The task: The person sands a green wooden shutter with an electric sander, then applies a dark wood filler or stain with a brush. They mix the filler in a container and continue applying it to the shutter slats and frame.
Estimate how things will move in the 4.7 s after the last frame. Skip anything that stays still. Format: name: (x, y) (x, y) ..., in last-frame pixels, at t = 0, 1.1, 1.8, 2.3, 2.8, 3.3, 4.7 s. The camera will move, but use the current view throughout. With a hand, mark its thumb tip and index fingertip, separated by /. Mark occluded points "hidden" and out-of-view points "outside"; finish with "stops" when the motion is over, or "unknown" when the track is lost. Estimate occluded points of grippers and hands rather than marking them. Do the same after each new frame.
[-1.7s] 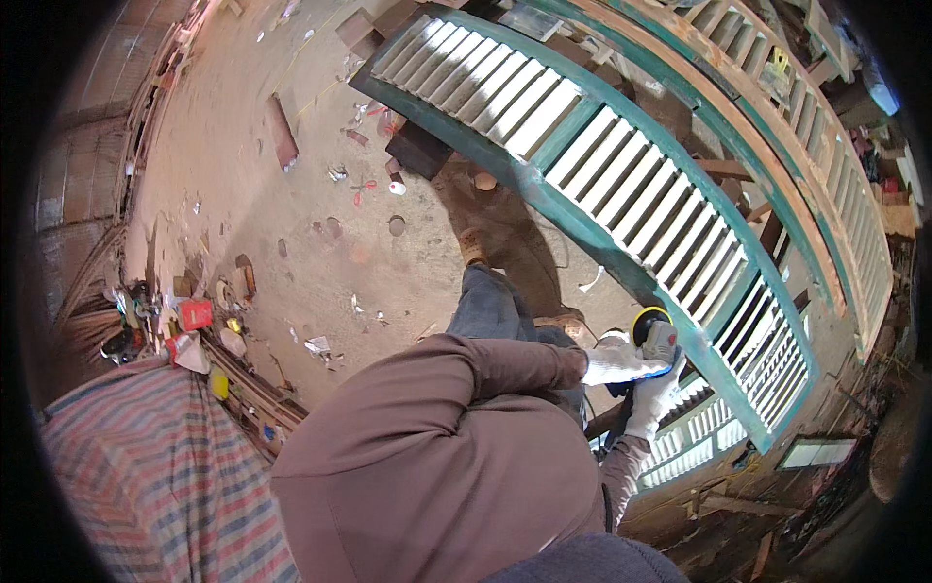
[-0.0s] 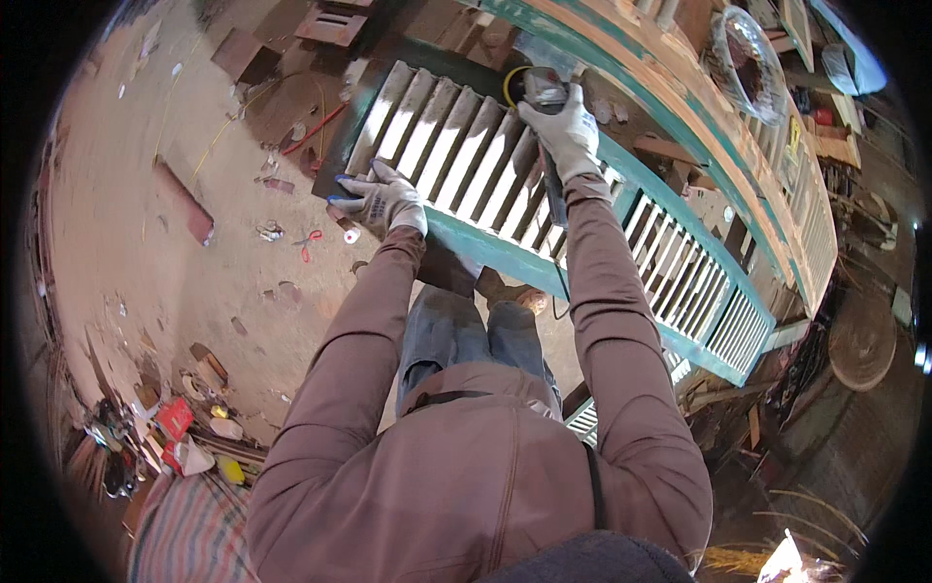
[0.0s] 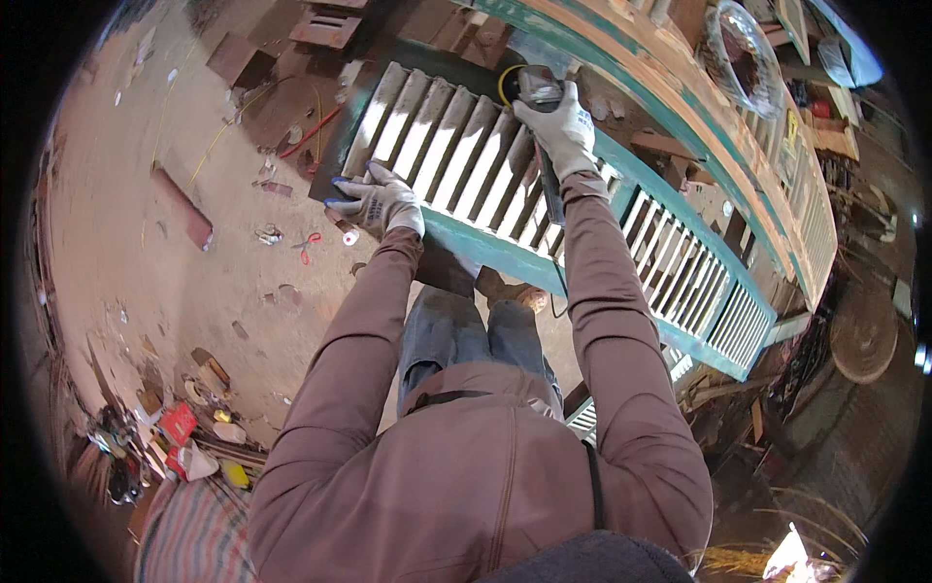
electric sander with yellow disc: (545, 122) (543, 115) (465, 71) (433, 55) (487, 81) (582, 141) (465, 62)
left hand: (374, 158)/(333, 183) (380, 156)/(337, 180) (387, 156)/(342, 178) (390, 157)/(345, 179) (389, 157)/(344, 179) (384, 158)/(342, 181) (393, 152)/(349, 176)
right hand: (515, 107)/(564, 88) (518, 95)/(573, 77) (428, 59)/(476, 26) (396, 50)/(444, 8) (454, 66)/(509, 37) (561, 112)/(610, 102) (427, 48)/(466, 15)

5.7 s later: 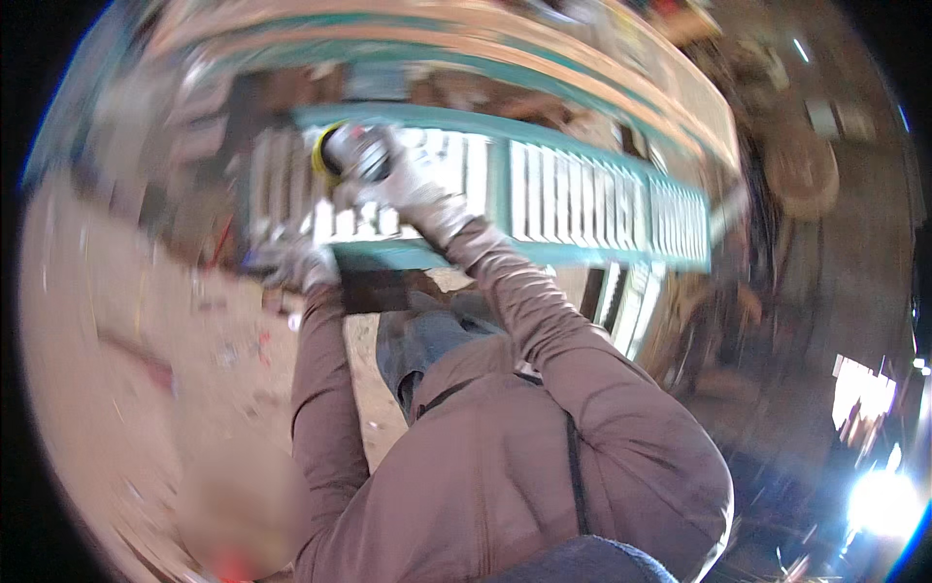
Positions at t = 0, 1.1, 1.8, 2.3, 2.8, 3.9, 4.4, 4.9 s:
electric sander with yellow disc: (364, 157) (657, 292) (653, 281) (698, 283) (692, 282) (700, 282) (710, 273) (709, 273)
left hand: (308, 223)/(280, 223) (605, 304)/(600, 307) (654, 297)/(651, 288) (707, 290)/(698, 299) (700, 290)/(688, 293) (709, 290)/(700, 294) (721, 276)/(714, 280) (718, 277)/(710, 280)
right hand: (350, 184)/(377, 124) (651, 301)/(663, 286) (659, 293)/(660, 273) (699, 288)/(704, 277) (695, 289)/(701, 277) (702, 289)/(706, 279) (706, 276)/(711, 269) (709, 275)/(714, 267)

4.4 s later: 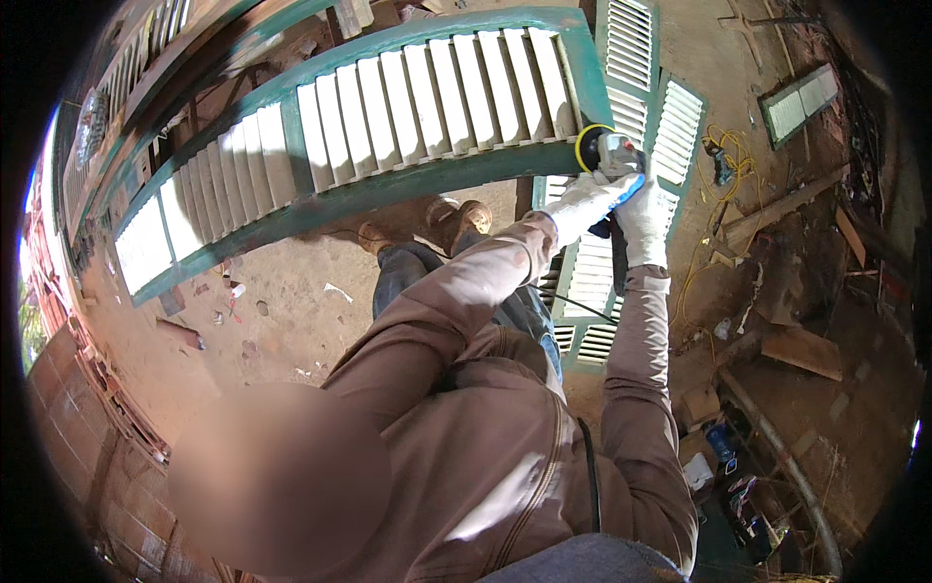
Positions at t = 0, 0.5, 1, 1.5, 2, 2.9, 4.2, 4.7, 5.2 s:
electric sander with yellow disc: (619, 169) (621, 169) (627, 176) (614, 163) (610, 106) (639, 216) (459, 362) (462, 359) (402, 366)
green louvered wooden shutter: (236, 178) (236, 178) (236, 178) (236, 178) (236, 178) (236, 178) (236, 178) (241, 169) (205, 150)
left hand: (635, 177)/(633, 186) (639, 178)/(634, 187) (648, 192)/(642, 200) (632, 170)/(625, 185) (626, 103)/(620, 123) (629, 198)/(651, 196) (241, 243)/(271, 232) (235, 212)/(254, 203) (185, 181)/(195, 177)
right hand: (609, 178)/(640, 159) (620, 176)/(648, 154) (624, 183)/(653, 163) (600, 169)/(636, 149) (598, 104)/(635, 86) (640, 192)/(668, 185) (473, 353)/(500, 308) (501, 379)/(528, 340) (456, 395)/(461, 363)

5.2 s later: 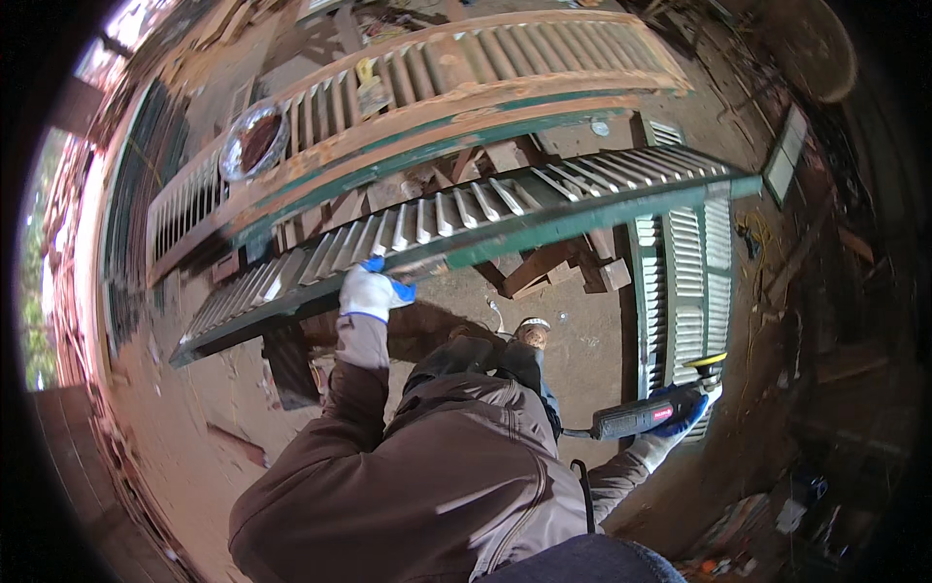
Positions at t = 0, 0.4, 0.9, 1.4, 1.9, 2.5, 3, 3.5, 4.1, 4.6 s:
electric sander with yellow disc: (652, 412) (639, 419) (643, 421) (659, 408) (660, 402) (649, 391) (615, 340) (604, 319) (607, 283) (622, 164)
green louvered wooden shutter: (430, 226) (441, 168) (440, 151) (410, 175) (401, 178) (406, 175) stops
left hand: (386, 254)/(397, 254) (366, 162)/(363, 163) (362, 118)/(384, 124) (354, 121)/(347, 170) (323, 156)/(333, 171) (443, 215)/(426, 198) (621, 412)/(623, 388) (615, 399)/(620, 360) (601, 365)/(602, 298) (363, 189)/(327, 134)
right hand: (710, 406)/(701, 389) (701, 415)/(688, 395) (700, 424)/(696, 407) (705, 401)/(712, 378) (702, 379)/(709, 358) (682, 367)/(691, 343) (619, 308)/(660, 279) (613, 272)/(627, 262) (617, 206)/(638, 181) (578, 120)/(605, 91)

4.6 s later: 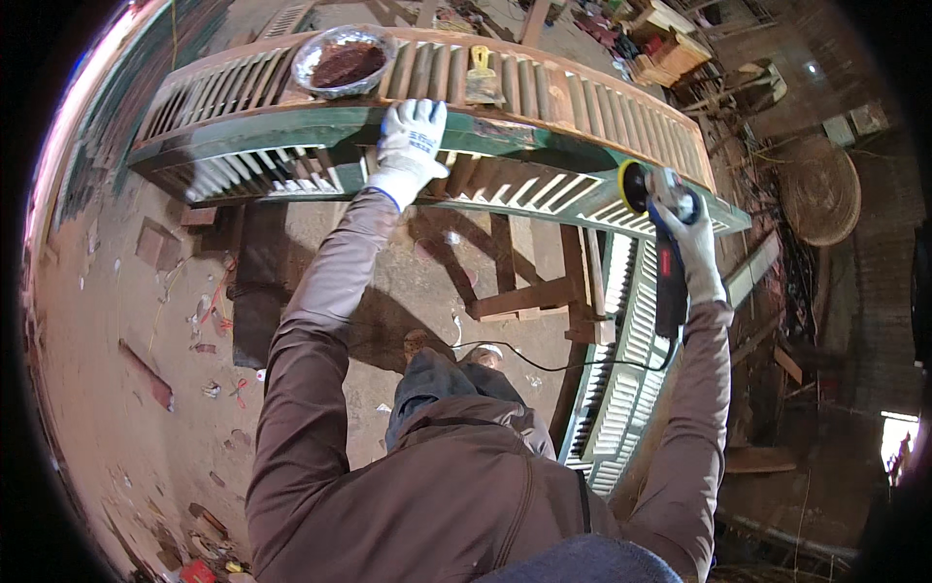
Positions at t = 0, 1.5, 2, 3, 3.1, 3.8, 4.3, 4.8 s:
electric sander with yellow disc: (668, 248) (669, 217) (671, 210) (642, 193) (626, 185) (582, 167) (596, 172) (581, 168)
left hand: (445, 173)/(438, 105) (441, 161)/(430, 113) (441, 155)/(433, 110) (443, 153)/(435, 109) (440, 152)/(434, 109) (432, 134)/(433, 111) (433, 130)/(433, 112) (431, 116)/(430, 110)
right hand: (656, 206)/(675, 191) (648, 186)/(669, 174) (652, 178)/(671, 167) (619, 164)/(642, 149) (596, 155)/(623, 137) (548, 140)/(589, 108) (561, 142)/(597, 118) (543, 136)/(580, 110)

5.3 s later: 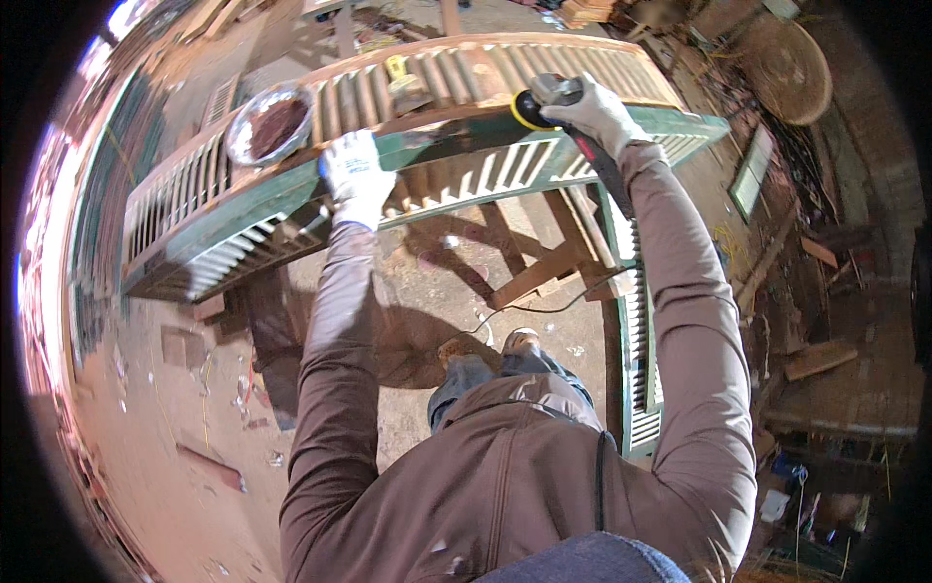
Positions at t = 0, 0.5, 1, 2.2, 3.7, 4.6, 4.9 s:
electric sander with yellow disc: (585, 140) (674, 145) (683, 144) (697, 139) (738, 148) (715, 148) (639, 148)
green louvered wooden shutter: (430, 178) (453, 177) (449, 174) (446, 175) (445, 178) (450, 186) (422, 188)
left hand: (392, 172)/(368, 137) (384, 179)/(353, 138) (376, 181)/(346, 141) (372, 184)/(337, 140) (352, 178)/(334, 150) (372, 184)/(354, 135) (288, 213)/(260, 170)
right hand: (547, 114)/(575, 88) (651, 122)/(668, 102) (663, 121)/(675, 102) (678, 117)/(691, 100) (727, 125)/(738, 117) (698, 120)/(705, 106) (611, 116)/(619, 90)

